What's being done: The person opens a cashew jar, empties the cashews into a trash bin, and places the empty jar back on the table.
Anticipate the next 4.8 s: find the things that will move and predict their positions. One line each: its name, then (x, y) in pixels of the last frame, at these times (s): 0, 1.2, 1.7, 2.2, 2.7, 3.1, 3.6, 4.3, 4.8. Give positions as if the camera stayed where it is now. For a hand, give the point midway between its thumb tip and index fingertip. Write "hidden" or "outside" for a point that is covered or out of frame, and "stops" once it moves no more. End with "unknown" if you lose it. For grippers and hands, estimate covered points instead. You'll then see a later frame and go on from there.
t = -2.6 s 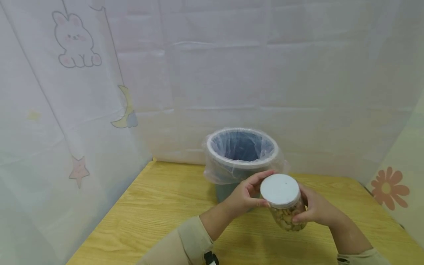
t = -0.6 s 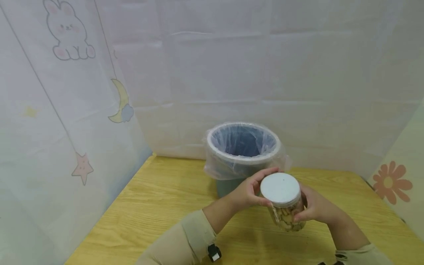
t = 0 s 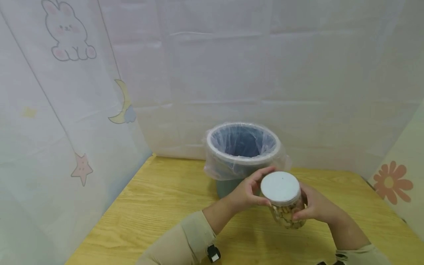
clear plastic cashew jar: (287, 208) (285, 212) (283, 211) (281, 207) (282, 207) (285, 204) (294, 200) (299, 199) (303, 197)
round white jar lid: (280, 187) (279, 190) (276, 188) (274, 185) (274, 185) (271, 181) (264, 188) (254, 199) (251, 204)
left hand: (280, 185) (276, 184) (279, 186) (277, 185) (276, 183) (272, 181) (266, 188) (256, 199) (255, 203)
right hand: (291, 200) (288, 201) (287, 202) (284, 197) (285, 198) (288, 198) (298, 196) (304, 195) (307, 193)

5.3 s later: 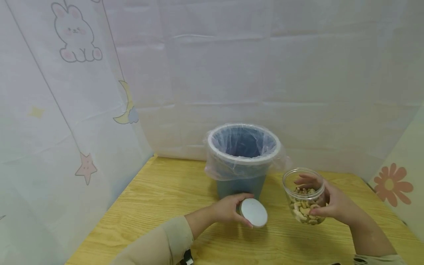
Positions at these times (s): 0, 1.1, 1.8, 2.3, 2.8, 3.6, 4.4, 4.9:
clear plastic cashew jar: (305, 197) (308, 195) (308, 196) (307, 196) (307, 195) (308, 192) (309, 191) (310, 187)
round white jar lid: (254, 212) (254, 224) (253, 227) stops
left hand: (258, 212) (259, 223) (256, 227) (255, 227) (256, 226) (262, 203) (230, 162) (226, 158)
right hand: (309, 192) (311, 191) (312, 191) (311, 191) (311, 191) (311, 188) (312, 188) (314, 184)

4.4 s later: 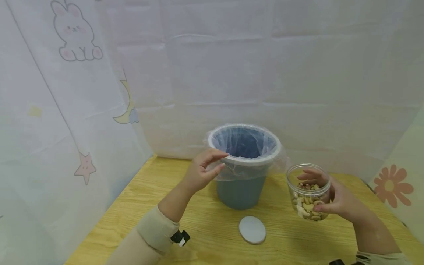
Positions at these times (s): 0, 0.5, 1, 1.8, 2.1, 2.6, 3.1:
clear plastic cashew jar: (309, 192) (310, 188) (312, 176) (304, 150) (300, 141) (291, 132) (287, 130)
right hand: (313, 189) (315, 184) (315, 171) (307, 145) (302, 136) (290, 130) (288, 127)

